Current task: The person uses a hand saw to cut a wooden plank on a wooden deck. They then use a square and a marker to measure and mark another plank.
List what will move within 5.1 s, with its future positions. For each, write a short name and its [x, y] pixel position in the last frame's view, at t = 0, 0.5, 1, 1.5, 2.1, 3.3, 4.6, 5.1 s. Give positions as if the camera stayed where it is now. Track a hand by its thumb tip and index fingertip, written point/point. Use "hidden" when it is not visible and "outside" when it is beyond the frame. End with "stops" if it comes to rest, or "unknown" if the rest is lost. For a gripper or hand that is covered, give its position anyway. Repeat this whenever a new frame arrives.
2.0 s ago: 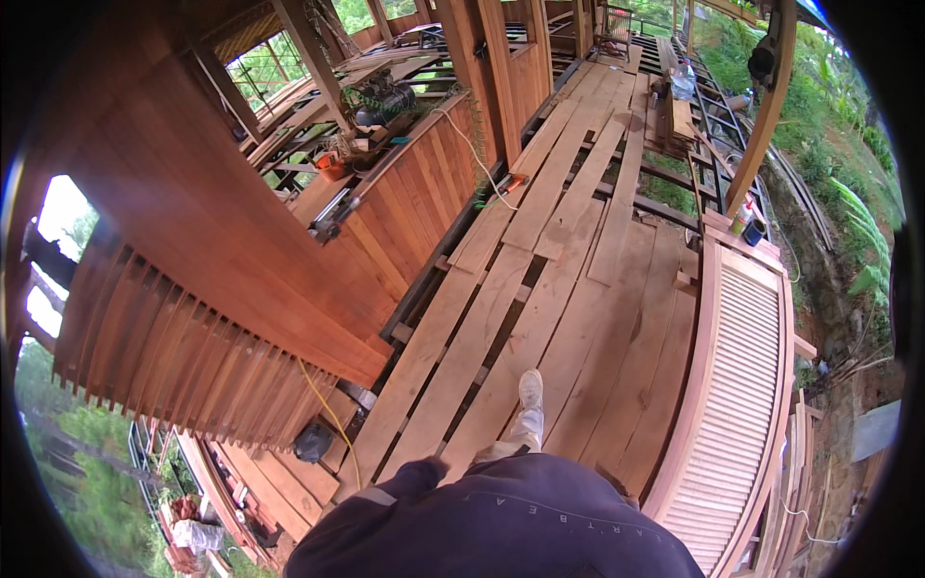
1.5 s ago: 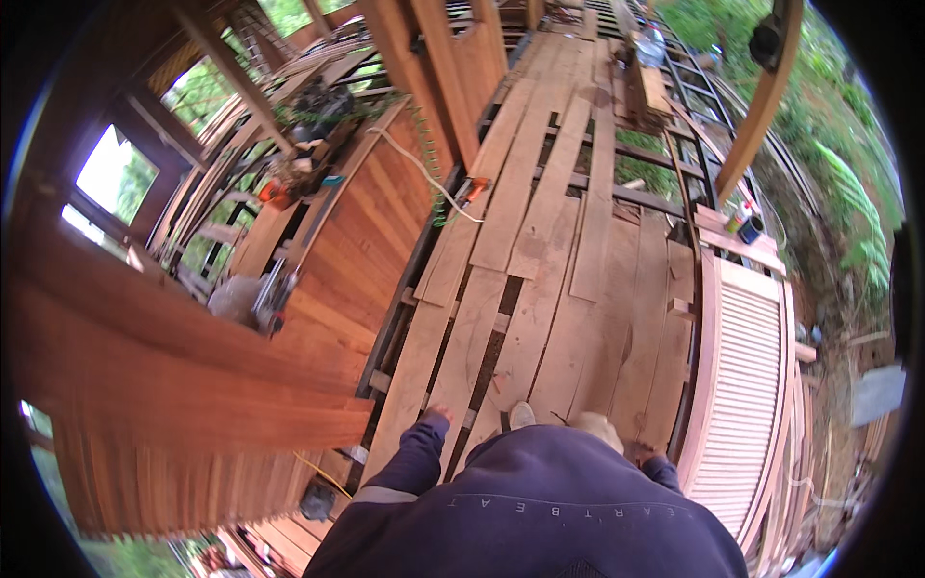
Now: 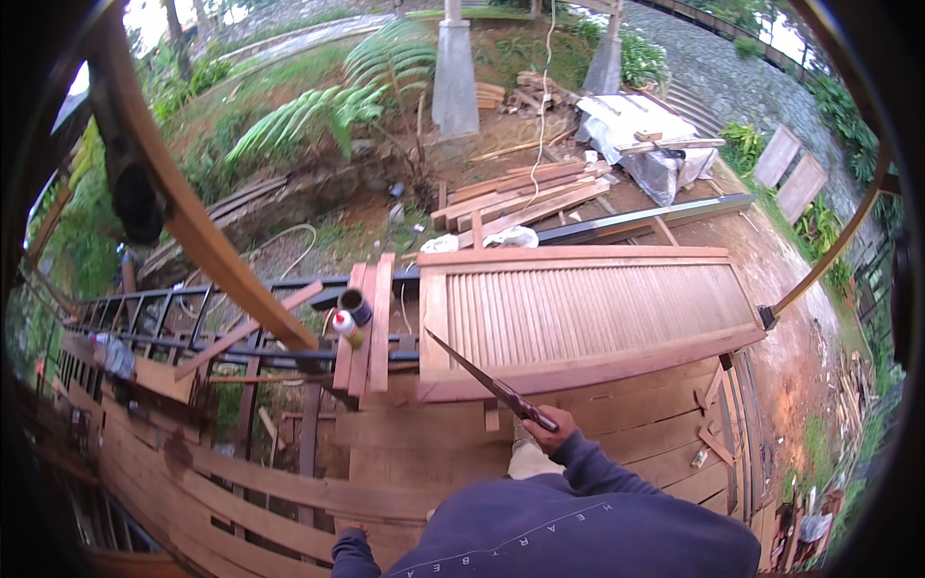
hand saw with reddish-brown handle: [491, 384] [517, 293] [472, 274] [467, 277] [461, 272] [470, 284] [467, 280] [466, 277]
left hand: [358, 521]/[363, 520] [465, 376]/[451, 372] [432, 334]/[419, 340] stops
right hand: [526, 421]/[534, 423] [540, 318]/[545, 320] [497, 291]/[502, 293] [492, 292]/[497, 294] [486, 286]/[490, 288] [494, 300]/[496, 301] [491, 295]/[493, 296] [491, 292]/[492, 293]

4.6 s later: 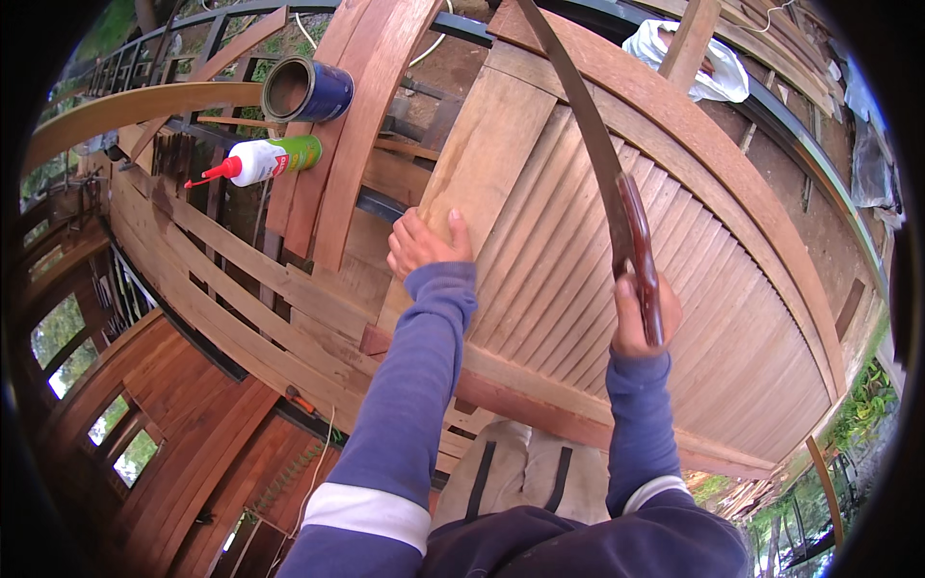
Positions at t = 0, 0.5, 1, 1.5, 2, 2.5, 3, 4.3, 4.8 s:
hand saw with reddish-brown handle: [608, 171] [610, 166] [609, 159] [592, 113] [575, 62] [552, 9] [570, 35] outside [574, 50]
right hand: [626, 280]/[629, 281] [631, 281]/[633, 282] [629, 275]/[631, 271] [615, 213]/[618, 207] [601, 140]/[602, 141] [582, 68]/[579, 71] [595, 98]/[594, 91] [566, 37]/[564, 40] [603, 131]/[603, 122]

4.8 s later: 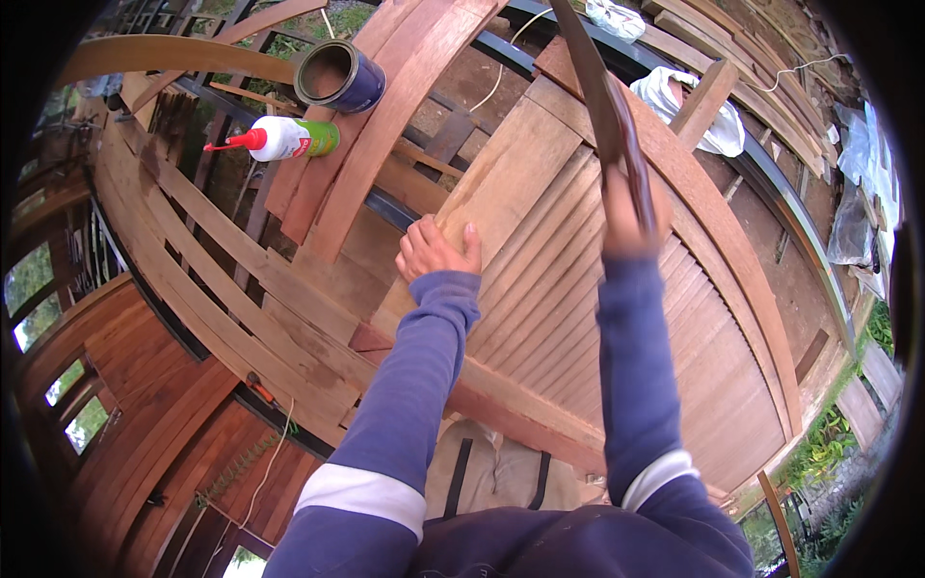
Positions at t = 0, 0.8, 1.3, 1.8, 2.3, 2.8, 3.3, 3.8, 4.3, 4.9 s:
hand saw with reddish-brown handle: [604, 98] [583, 37] [587, 44] [611, 142] [617, 216] [610, 182] [599, 98] [604, 90] [605, 102] [603, 106]
right hand: [616, 174]/[616, 165] [600, 86]/[596, 93] [601, 85]/[597, 90] [628, 237]/[632, 213] [623, 330]/[629, 308] [615, 291]/[621, 272] [610, 175]/[606, 169] [609, 159]/[607, 158] [605, 182]/[605, 182] [609, 205]/[607, 200]

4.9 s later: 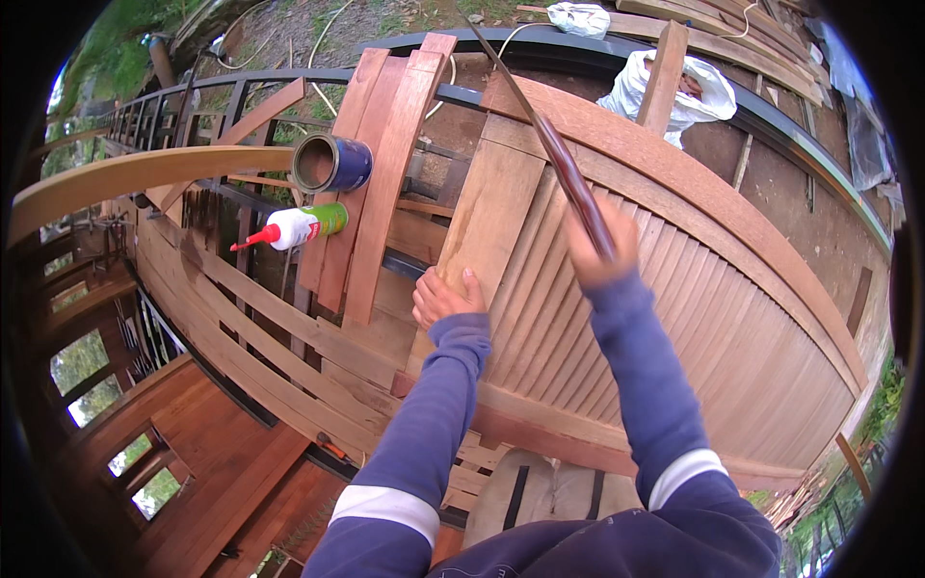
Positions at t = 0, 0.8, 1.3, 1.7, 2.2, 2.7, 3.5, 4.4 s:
hand saw with reddish-brown handle: [543, 127] [543, 122] [521, 89] [597, 218] [597, 235] [551, 136] [598, 259] [525, 92]
right hand: [577, 219]/[576, 215] [580, 194]/[578, 189] [555, 139]/[557, 139] [634, 323]/[631, 314] [638, 352]/[637, 328] [588, 210]/[588, 198] [634, 370]/[635, 350] [553, 136]/[551, 129]

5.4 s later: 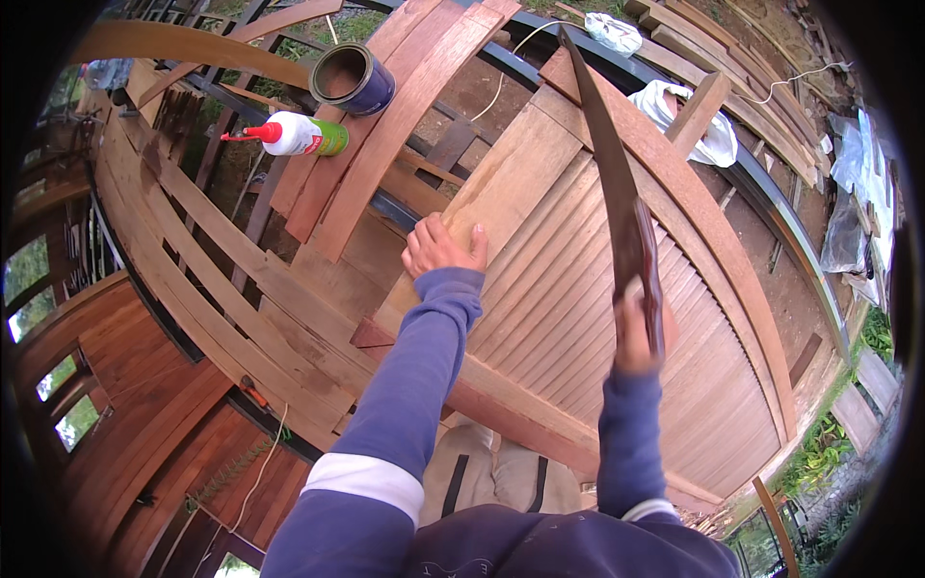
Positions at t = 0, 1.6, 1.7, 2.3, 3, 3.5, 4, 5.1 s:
hand saw with reddish-brown handle: [620, 191] [662, 218] [660, 222] [653, 240] [539, 492] [564, 537] [544, 523] [433, 421]
left hand: [475, 229]/[436, 218] [471, 238]/[432, 222] [471, 238]/[432, 222] [476, 228]/[438, 208] [359, 445]/[357, 435] [383, 407]/[388, 403] [338, 437]/[342, 436] [215, 345]/[221, 340]
right hand: [626, 304]/[629, 296] [642, 267]/[653, 252] [626, 291]/[640, 274] [596, 347]/[607, 328] [535, 540]/[547, 533] [543, 558]/[555, 548] [546, 544]/[550, 545] [408, 453]/[414, 453]

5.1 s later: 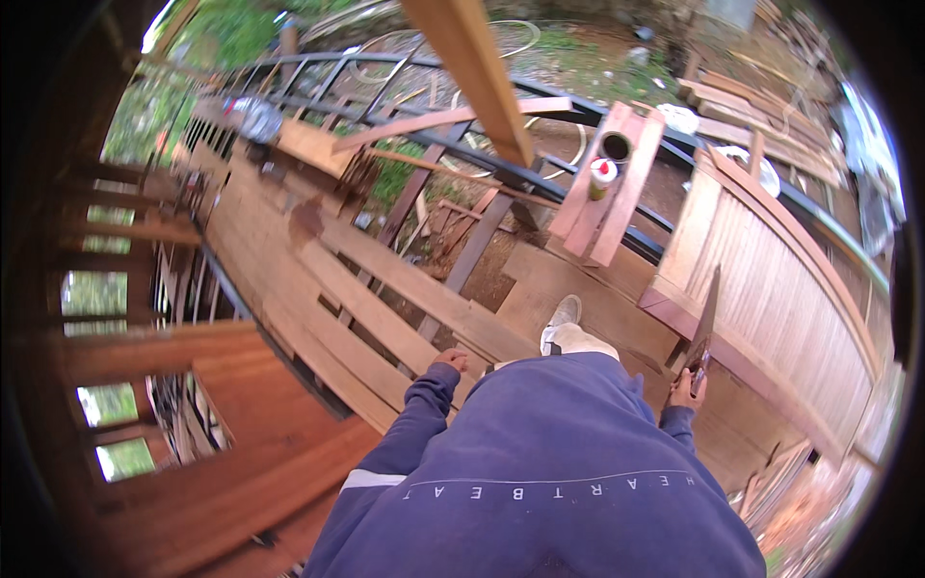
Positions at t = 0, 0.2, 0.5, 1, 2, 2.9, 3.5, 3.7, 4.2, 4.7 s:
hand saw with reddish-brown handle: [702, 329] [704, 331] [696, 328] [618, 342] [616, 346] [574, 325] [549, 337] [559, 334] [579, 342] [582, 335]
left hand: [460, 355]/[463, 354] [441, 312]/[440, 316] [449, 252]/[447, 254] [474, 201]/[476, 200] [680, 272]/[692, 265] [663, 271]/[689, 266] [674, 279]/[694, 281] [677, 272]/[696, 272] stops
right hand: [686, 369]/[689, 369] [682, 372]/[684, 375] [670, 368]/[668, 372] [570, 353]/[570, 355] [561, 344]/[558, 347] [527, 322]/[528, 326] [492, 328]/[493, 328] [508, 329]/[503, 331] [524, 346]/[522, 348] [527, 343]/[527, 346]

